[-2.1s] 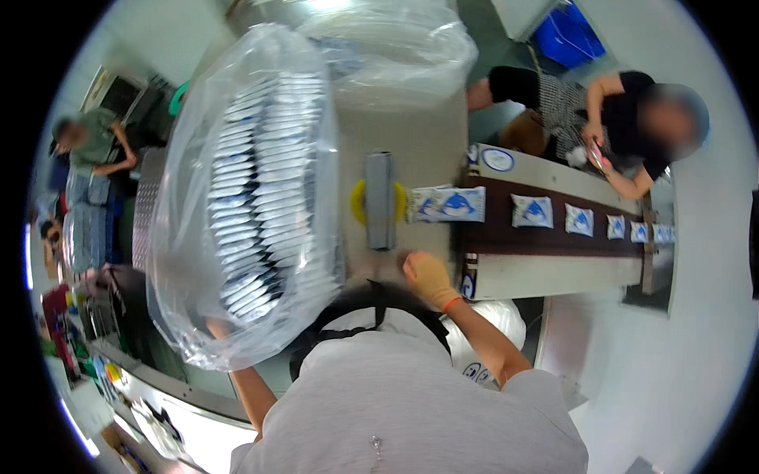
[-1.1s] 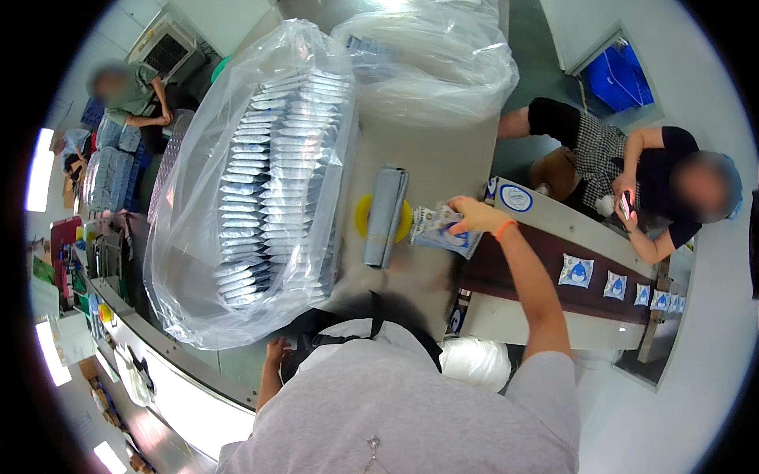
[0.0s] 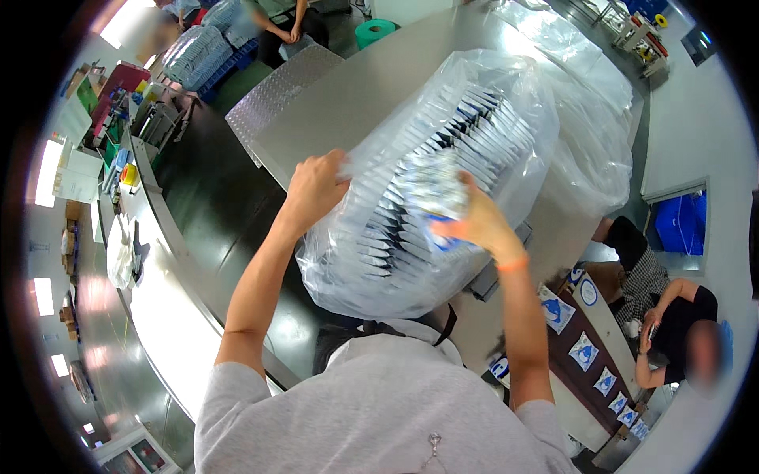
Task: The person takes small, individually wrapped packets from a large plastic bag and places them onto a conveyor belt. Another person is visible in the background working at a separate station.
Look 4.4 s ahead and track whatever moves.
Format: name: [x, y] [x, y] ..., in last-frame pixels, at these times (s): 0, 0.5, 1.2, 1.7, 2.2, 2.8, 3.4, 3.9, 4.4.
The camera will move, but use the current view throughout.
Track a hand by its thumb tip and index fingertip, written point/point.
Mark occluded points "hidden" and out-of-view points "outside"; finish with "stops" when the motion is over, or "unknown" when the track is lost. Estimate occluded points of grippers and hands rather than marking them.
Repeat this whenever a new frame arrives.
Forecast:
large clear plastic bag of packets: [427, 190] [415, 184] [419, 173] [419, 173] [419, 173] [419, 173] [419, 173] [429, 179] [422, 173]
bunch of blue-and-white packets: [434, 197] [370, 189] hidden hidden hidden hidden hidden hidden hidden
bunch of blue-and-white packets: hidden hidden [522, 290] [522, 290] [522, 290] [509, 303] [507, 337] [390, 159] [390, 156]
left hand: [345, 178]/[341, 151] [288, 147]/[285, 120] [337, 276]/[335, 279] [347, 283]/[344, 284] [345, 292]/[343, 293] [343, 295]/[343, 299] [293, 240]/[298, 240] [341, 114]/[344, 98] [261, 140]/[278, 133]
right hand: [434, 232]/[433, 190] [401, 221]/[411, 194] [448, 333]/[449, 335] [576, 332]/[576, 328] [576, 353]/[584, 341] [509, 321]/[521, 291] [499, 356]/[507, 322] [380, 184]/[401, 139] [457, 244]/[465, 223]

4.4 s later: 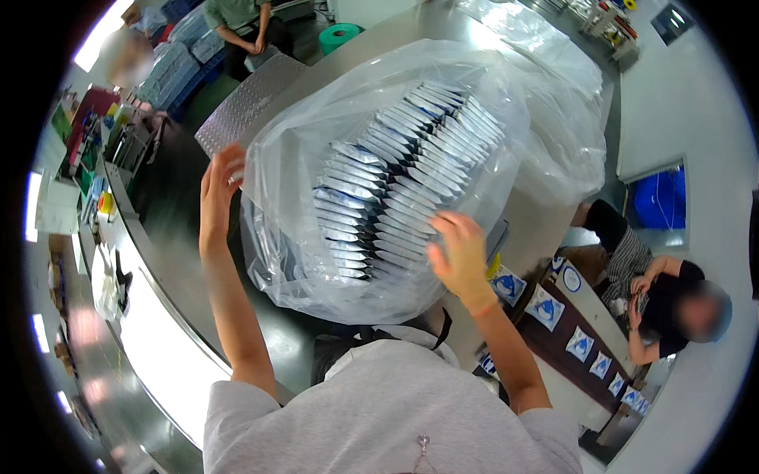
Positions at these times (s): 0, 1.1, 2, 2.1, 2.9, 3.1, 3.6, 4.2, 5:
large clear plastic bag of packets: [385, 184] [385, 184] [385, 184] [385, 184] [385, 184] [394, 184] [396, 172] [386, 170] [386, 170]
bunch of blue-and-white packets: [508, 286] [508, 286] [503, 284] [503, 287] [507, 317] [475, 190] [384, 136] [358, 127] hidden
left hand: [226, 160]/[242, 150] [312, 305]/[312, 309] [314, 304]/[314, 306] [313, 304]/[313, 307] [237, 89]/[249, 78] [366, 105]/[362, 71] [321, 77]/[321, 69] [295, 265]/[301, 269] [333, 287]/[334, 295]
right hand: [433, 246]/[439, 224] [559, 312]/[559, 310] [507, 294]/[510, 263] [506, 295]/[509, 262] [506, 337]/[501, 302] [463, 203]/[473, 160] [366, 147]/[381, 118] [472, 321]/[472, 322] [529, 309]/[529, 306]

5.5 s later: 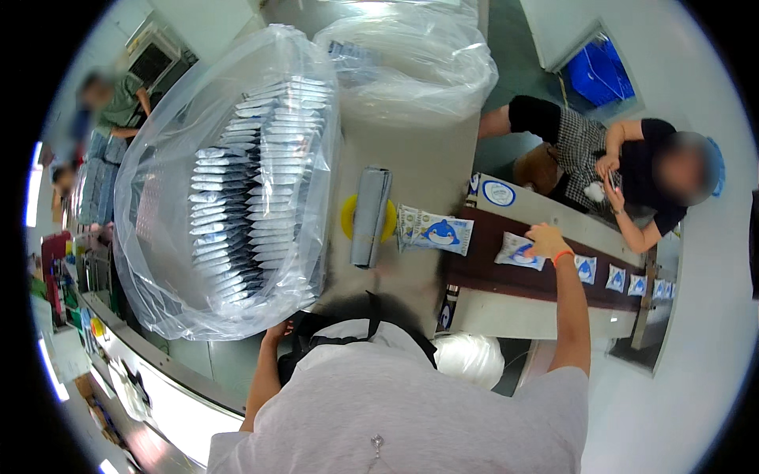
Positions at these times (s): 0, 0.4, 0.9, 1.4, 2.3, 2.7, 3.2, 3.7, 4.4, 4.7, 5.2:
large clear plastic bag of packets: [231, 190] [231, 190] [231, 190] [231, 190] [233, 185] [231, 186] [231, 186] [231, 186] [231, 186] [231, 186] [246, 184]
bunch of blue-and-white packets: [432, 230] [424, 233] [396, 308] [376, 256] [243, 117] [246, 102] hidden hidden hidden hidden hidden
bunch of blue-and-white packets: hidden hidden hidden hidden [429, 231] [429, 231] [429, 231] [429, 231] [407, 259] [389, 296] [228, 117]
left hand: [286, 312]/[291, 317] [285, 319]/[288, 321] [278, 321]/[285, 323] [139, 242]/[142, 233] [151, 105]/[154, 101] [168, 263]/[176, 260] [265, 306]/[271, 310] [276, 318]/[280, 325] [240, 327]/[243, 325] [97, 265]/[103, 258] [209, 69]/[206, 56]
right hand: [528, 256]/[528, 239] [429, 241]/[427, 216] [406, 308]/[401, 295] [394, 292]/[378, 245] [232, 139]/[247, 109] [375, 207]/[380, 210] [387, 309]/[390, 308] [531, 266]/[535, 247] [424, 279]/[426, 243] [400, 319]/[407, 289] [261, 144]/[265, 106]

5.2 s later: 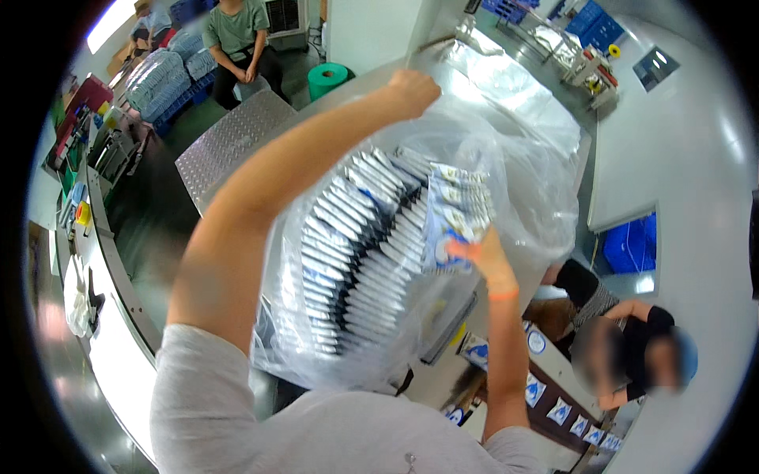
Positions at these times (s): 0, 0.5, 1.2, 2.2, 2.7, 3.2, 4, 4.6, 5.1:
bunch of blue-and-white packets: [458, 218] [410, 158] [432, 174] hidden hidden hidden hidden hidden hidden
bunch of blue-and-white packets: [476, 351] [476, 351] [476, 351] [476, 351] [464, 350] [443, 391] [365, 345] [366, 362] [366, 362]
left hand: [419, 116]/[422, 99] [440, 97]/[447, 93] [374, 368]/[364, 333] [388, 379]/[372, 346] [370, 389]/[353, 365] [360, 383]/[357, 369] [389, 400]/[391, 398] [329, 405]/[328, 381] [277, 333]/[277, 334]
right hand: [446, 247]/[453, 204] [395, 170]/[421, 147] [410, 400]/[414, 402] [527, 398]/[532, 385] [465, 365]/[466, 338] [436, 407]/[442, 384] [371, 353]/[367, 320] [395, 353]/[410, 332] [406, 399]/[408, 398]

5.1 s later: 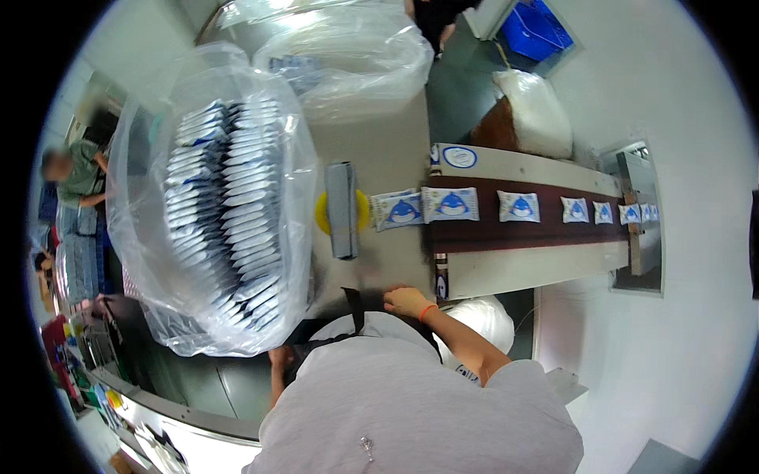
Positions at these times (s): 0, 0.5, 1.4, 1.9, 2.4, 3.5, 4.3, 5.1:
bunch of blue-and-white packets: [398, 210] [398, 210] [402, 223] [406, 278] [223, 245] [248, 250] [244, 258] [244, 258]
left hand: [266, 335]/[268, 336] [292, 336]/[296, 339] [295, 349]/[297, 350] [297, 339]/[300, 341] [301, 341]/[303, 340] [302, 349]/[299, 347] [286, 329]/[291, 332] [296, 349]/[297, 350]
right hand: [387, 303]/[391, 301] [536, 199]/[531, 190] [409, 235]/[401, 205] [411, 292]/[406, 263] [252, 263]/[227, 214] [230, 275]/[239, 242] [464, 214]/[459, 204] [408, 225]/[396, 196]

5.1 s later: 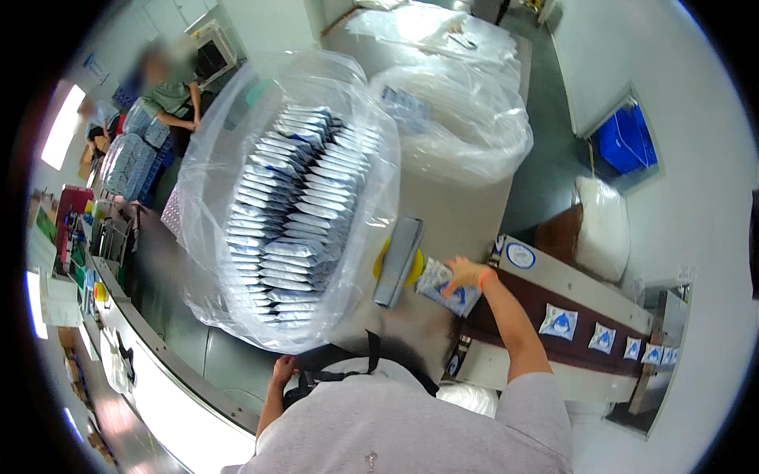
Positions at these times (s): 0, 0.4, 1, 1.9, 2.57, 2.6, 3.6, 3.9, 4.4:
bunch of blue-and-white packets: [448, 287] [415, 337] [365, 202] [317, 214] hidden hidden hidden hidden hidden
bunch of blue-and-white packets: hidden hidden [451, 283] [451, 283] [451, 283] [451, 283] [445, 280] [422, 312] [431, 318]
left hand: [293, 357]/[294, 358] [299, 359]/[299, 365] [302, 355]/[304, 359] [297, 342]/[298, 347] [293, 337]/[295, 338] [292, 338]/[294, 338] [295, 360]/[296, 361] [297, 364]/[298, 368] [298, 345]/[300, 349]
right hand: [445, 297]/[445, 266] [417, 356]/[420, 324] [320, 241]/[324, 189] [410, 351]/[417, 350] [457, 306]/[462, 307] [473, 301]/[477, 303] [450, 282]/[449, 265] [431, 333]/[440, 297] [442, 328]/[434, 295]

